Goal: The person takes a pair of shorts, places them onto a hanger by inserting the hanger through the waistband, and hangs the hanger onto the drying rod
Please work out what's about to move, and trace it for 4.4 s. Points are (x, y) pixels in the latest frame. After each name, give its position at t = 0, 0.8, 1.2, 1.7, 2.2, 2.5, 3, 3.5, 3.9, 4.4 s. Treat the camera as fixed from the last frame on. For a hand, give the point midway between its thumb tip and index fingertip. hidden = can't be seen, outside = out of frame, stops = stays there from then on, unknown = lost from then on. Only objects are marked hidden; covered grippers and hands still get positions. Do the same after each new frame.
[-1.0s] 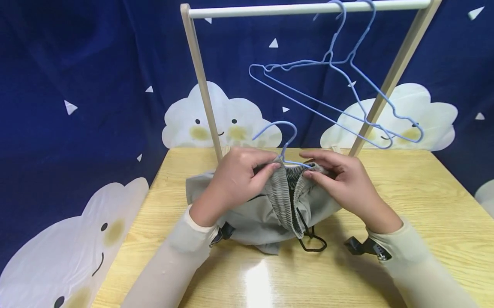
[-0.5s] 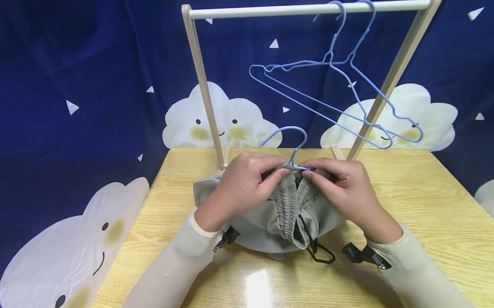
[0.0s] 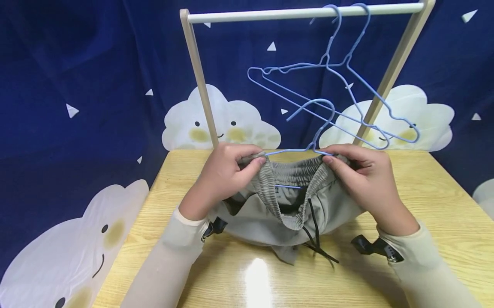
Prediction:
gray drawstring shorts: (284, 214) (289, 209) (291, 209) (294, 204) (292, 205) (296, 199) (306, 170) (303, 141) (287, 137) (282, 150)
blue wire hanger: (309, 153) (289, 137) (293, 136) (304, 128) (298, 132) (307, 122) (316, 81) (312, 46) (289, 48) (273, 77)
left hand: (263, 164) (236, 147) (239, 148) (236, 143) (239, 143) (242, 129) (244, 124) (253, 136) (254, 139) (254, 141)
right hand: (327, 156) (346, 151) (350, 149) (363, 142) (357, 143) (370, 139) (385, 98) (375, 66) (343, 68) (321, 93)

